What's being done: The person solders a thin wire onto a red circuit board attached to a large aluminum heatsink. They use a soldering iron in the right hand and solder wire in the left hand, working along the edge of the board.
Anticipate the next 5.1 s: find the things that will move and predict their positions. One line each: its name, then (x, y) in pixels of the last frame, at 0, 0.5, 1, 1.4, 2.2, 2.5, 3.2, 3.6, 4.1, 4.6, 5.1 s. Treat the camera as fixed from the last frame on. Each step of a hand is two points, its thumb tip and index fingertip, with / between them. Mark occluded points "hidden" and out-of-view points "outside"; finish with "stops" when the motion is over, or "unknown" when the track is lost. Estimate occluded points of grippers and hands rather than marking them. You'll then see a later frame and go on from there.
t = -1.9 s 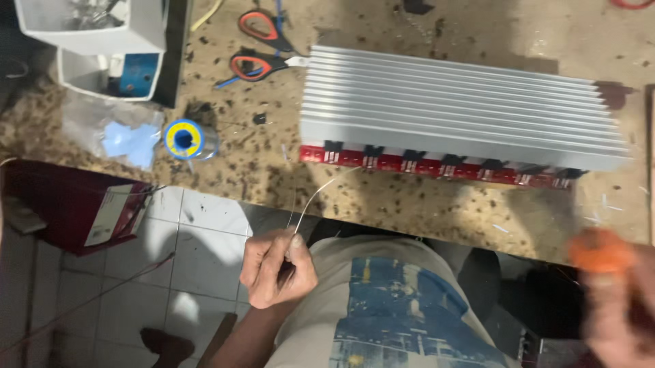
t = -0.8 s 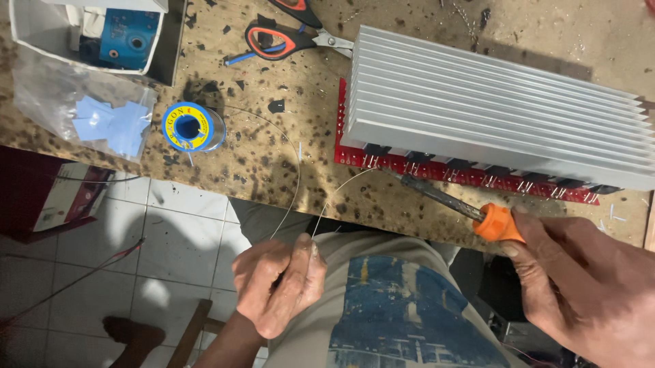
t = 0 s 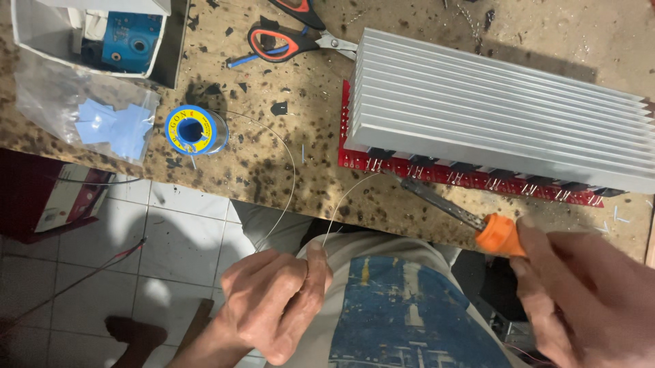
orange-handled soldering iron: (497, 234) (479, 255) (480, 254) (478, 256) (470, 264) (467, 265) (465, 267) (466, 266) (464, 266) (463, 266) (477, 273)
thin solder wire: (334, 216) (337, 211) (335, 210) (337, 208) (343, 207) (345, 207) (352, 204) (354, 204) stops
left hand: (318, 251)/(319, 248) (322, 243)/(326, 244) (317, 247)/(320, 243) (319, 239)/(321, 242) (322, 263)/(330, 244) (326, 260)/(333, 240) (331, 257)/(343, 233) (328, 253)/(347, 231) (330, 253)/(348, 230) (338, 242)/(350, 225) (329, 251)/(348, 230)
right hand: (519, 271)/(527, 227) (506, 307)/(505, 258) (506, 304)/(503, 254) (505, 297)/(503, 257) (498, 326)/(487, 267) (499, 332)/(486, 275) (496, 335)/(483, 275) (500, 336)/(483, 276) (496, 323)/(485, 267) (503, 345)/(475, 294) (500, 322)/(494, 309)

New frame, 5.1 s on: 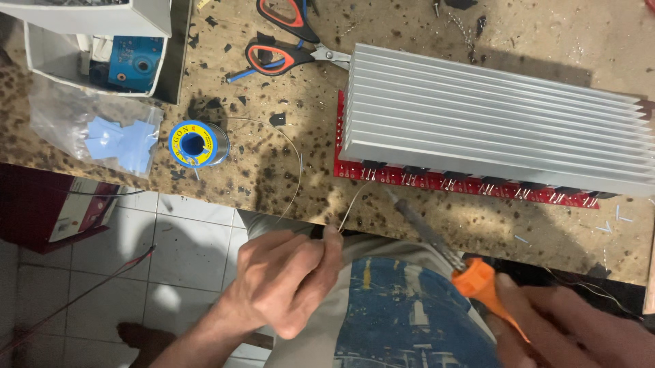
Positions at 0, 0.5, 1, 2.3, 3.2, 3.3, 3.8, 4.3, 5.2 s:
orange-handled soldering iron: (474, 278) (463, 270) (459, 266) (455, 266) (455, 267) (455, 267) (460, 270) (450, 265) (446, 269)
left hand: (322, 262)/(341, 240) (316, 245)/(333, 236) (322, 248)/(336, 235) (334, 243)/(337, 232) (334, 240)/(342, 227) (335, 238)/(340, 228) (326, 221)/(327, 226) (322, 224)/(327, 224) (327, 224)/(331, 220)
right hand: (497, 327)/(491, 314) (494, 343)/(480, 281) (491, 331)/(477, 275) (486, 335)/(474, 274) (491, 343)/(472, 285) (492, 346)/(472, 284) (491, 344)/(476, 282) (482, 329)/(472, 274) (476, 335)/(464, 270)

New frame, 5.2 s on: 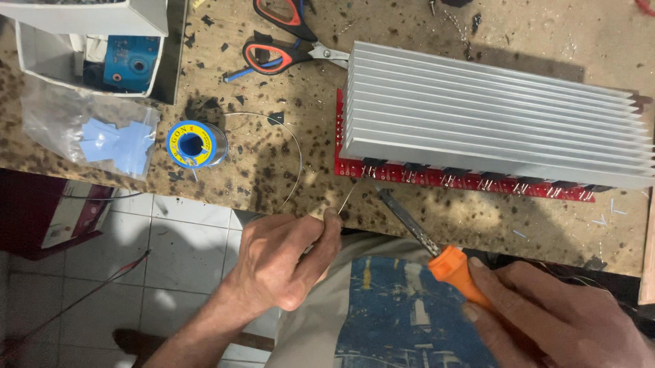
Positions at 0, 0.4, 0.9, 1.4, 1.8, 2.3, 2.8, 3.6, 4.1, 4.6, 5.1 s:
orange-handled soldering iron: (448, 265) (446, 266) (446, 265) (447, 265) (446, 266) (446, 266) (446, 266) (454, 277) (494, 280) (512, 268) (503, 266)
thin solder wire: (346, 199) (349, 199) (350, 199) (349, 198) (351, 196) (352, 193) (354, 191) (351, 190) (360, 204) (379, 219) (393, 203)
left hand: (331, 223)/(335, 218) (337, 218)/(338, 217) (336, 216)/(340, 218) (339, 219)/(338, 218) (338, 214)/(339, 217) (338, 208)/(341, 212) (339, 207)/(344, 210) (334, 205)/(339, 210) (331, 226)/(343, 214) (357, 234)/(363, 226) (373, 221)/(376, 218)
right hand: (480, 330)/(467, 266) (479, 331)/(467, 267) (478, 338)/(467, 274) (481, 336)/(467, 271) (480, 337)/(466, 272) (477, 335)/(463, 272) (477, 335)/(461, 273) (481, 347)/(471, 279) (523, 337)/(513, 285) (536, 304)/(531, 271) (532, 313)/(529, 259)

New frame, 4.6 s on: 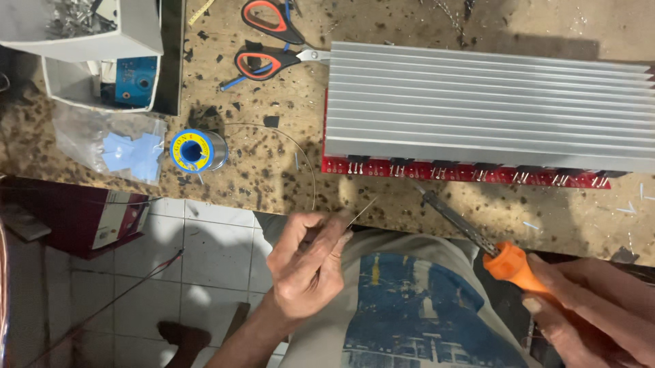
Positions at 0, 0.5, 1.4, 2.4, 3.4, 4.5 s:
orange-handled soldering iron: (506, 261) (498, 258) (494, 255) (495, 253) (491, 255) (504, 262)
thin solder wire: (360, 214) (374, 198) (383, 194) (381, 193) (384, 188) (377, 186)
left hand: (341, 229)/(343, 221) (354, 216)/(357, 213) (369, 207)/(368, 207) (366, 207)/(368, 208) (374, 199)/(371, 202) (365, 198)/(368, 203)
right hand: (531, 297)/(525, 263) (529, 307)/(523, 251) (529, 312)/(515, 244) (536, 318)/(522, 252) (521, 307)/(510, 251) (552, 318)/(528, 275)

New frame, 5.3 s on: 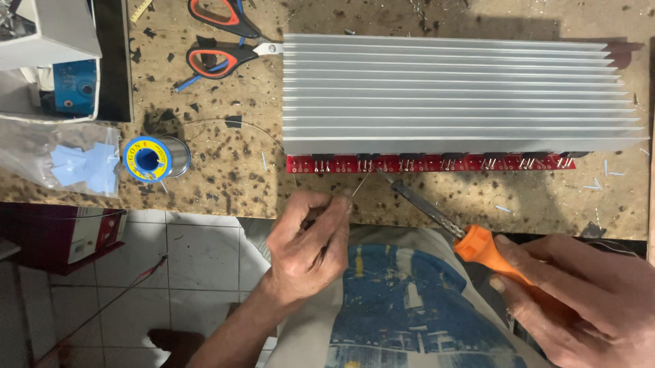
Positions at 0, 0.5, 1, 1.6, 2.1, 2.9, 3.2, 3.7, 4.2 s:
left hand: (342, 204)/(348, 201) (343, 203)/(350, 199) (344, 200)/(352, 196) (340, 199)/(349, 194) (344, 196)/(349, 194) (341, 195)/(348, 190) (346, 196)/(349, 193) (349, 194)/(350, 190) (353, 191)/(349, 185)
right hand: (503, 292)/(495, 236) (505, 297)/(495, 243) (502, 289)/(494, 237) (500, 288)/(494, 244) (507, 292)/(490, 238) (498, 280)/(495, 243) (500, 281)/(492, 244) (499, 281)/(493, 245) (499, 286)/(492, 244)

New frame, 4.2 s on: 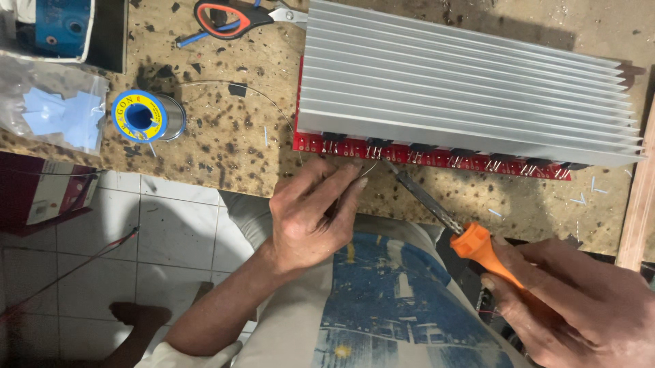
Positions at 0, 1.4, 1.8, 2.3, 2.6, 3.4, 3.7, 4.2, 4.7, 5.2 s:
orange-handled soldering iron: (471, 241) (478, 241) (464, 243) (458, 245) (453, 247) stops
thin solder wire: (368, 170) (358, 175) (353, 170) (351, 168) (351, 169) (354, 168) (354, 167) (356, 165) stops
left hand: (360, 177)/(358, 170) (342, 180)/(344, 176) (338, 175)/(335, 170) (335, 174)/(329, 168) (338, 176)/(333, 169) (344, 175)/(337, 166) (345, 175)/(336, 167) (346, 172)/(341, 162) (349, 170)/(346, 165) (352, 168)/(349, 162)
right hand: (495, 285)/(495, 244) (497, 291)/(502, 239) (487, 286)/(485, 240) (485, 295)/(485, 249) (473, 285)/(478, 253) (472, 300)/(475, 257) (471, 293)/(475, 256) (468, 290)/(473, 258) stops

